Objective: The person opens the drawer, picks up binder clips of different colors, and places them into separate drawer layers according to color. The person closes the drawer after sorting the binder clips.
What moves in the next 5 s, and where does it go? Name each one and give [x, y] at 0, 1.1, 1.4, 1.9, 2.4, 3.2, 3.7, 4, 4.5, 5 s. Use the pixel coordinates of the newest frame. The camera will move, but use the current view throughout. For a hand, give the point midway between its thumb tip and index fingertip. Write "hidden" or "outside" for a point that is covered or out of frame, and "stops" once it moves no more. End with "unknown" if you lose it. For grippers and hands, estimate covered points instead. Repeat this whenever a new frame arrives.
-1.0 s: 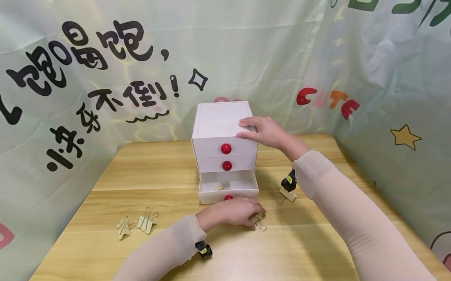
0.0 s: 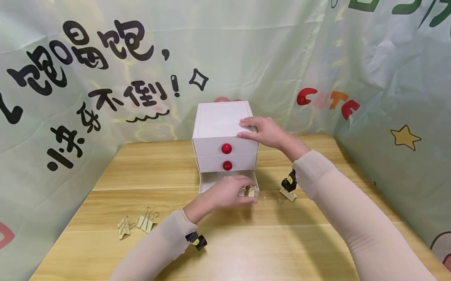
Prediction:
pale yellow binder clip: [252, 192] hidden hidden [242, 186] stops
pale yellow binder clip: [147, 223] [147, 223] [147, 223] [147, 223] [147, 223] [147, 223] [147, 223] [147, 223] [147, 220] [152, 214]
left hand: [260, 194] [251, 183] [251, 185] [247, 187] [234, 188] [200, 193] [174, 200] [164, 210] [160, 216] [161, 215]

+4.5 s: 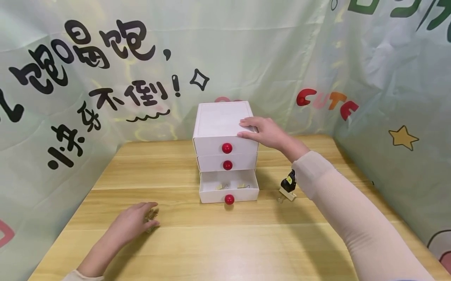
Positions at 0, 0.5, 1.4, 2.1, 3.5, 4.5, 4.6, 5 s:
pale yellow binder clip: [149, 218] [154, 212] [181, 191] [207, 181] [207, 182] stops
left hand: [161, 215] [162, 214] [188, 193] [215, 181] [214, 181] [174, 196] [170, 198] [153, 205]

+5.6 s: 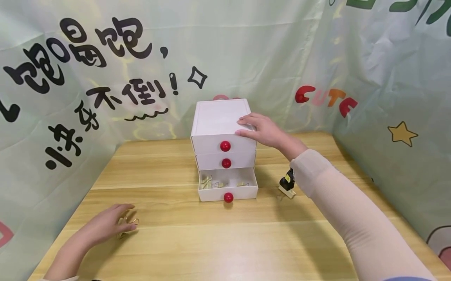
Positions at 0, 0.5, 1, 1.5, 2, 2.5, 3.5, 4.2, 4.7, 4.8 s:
pale yellow binder clip: [124, 224] [125, 223] [133, 215] [148, 202] [171, 189] [196, 180] [228, 178] [233, 179] [229, 182] [229, 182]
left hand: [138, 218] [134, 226] [141, 216] [155, 202] [177, 191] [201, 182] [234, 180] [241, 178] [235, 177] [234, 177]

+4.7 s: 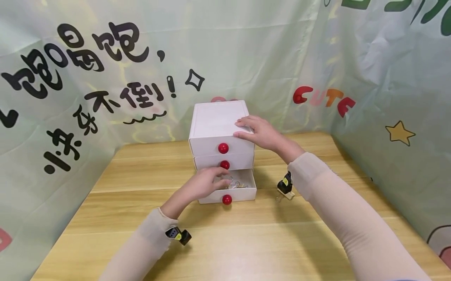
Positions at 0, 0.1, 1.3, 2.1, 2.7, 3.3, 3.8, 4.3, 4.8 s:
left hand: [233, 179] [232, 178] [207, 135] [210, 129] stops

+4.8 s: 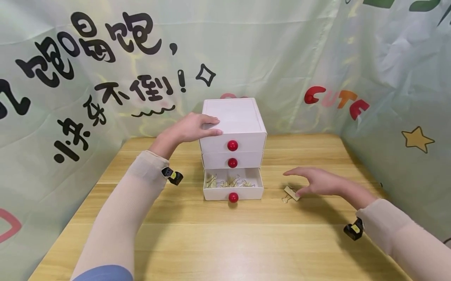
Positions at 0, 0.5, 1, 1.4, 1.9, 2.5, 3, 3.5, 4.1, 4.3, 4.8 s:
pale yellow binder clip: [292, 194] [292, 193] [290, 193] [286, 185] [270, 180] [254, 180] stops
right hand: [294, 185] [294, 195] [293, 194] [288, 186] [272, 182] [255, 181] [256, 183] [257, 175] [256, 182] [256, 185] [253, 198]

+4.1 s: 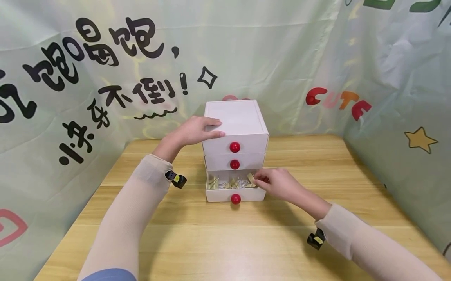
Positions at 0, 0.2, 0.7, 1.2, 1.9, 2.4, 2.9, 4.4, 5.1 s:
white drawer with red knob: [235, 189] [235, 189] [235, 189] [235, 189] [236, 189] [235, 187] [234, 183] [235, 177] [235, 177]
right hand: [258, 183] [258, 186] [255, 199] [249, 206] [239, 203] [238, 197] [238, 192] [239, 178] [239, 178]

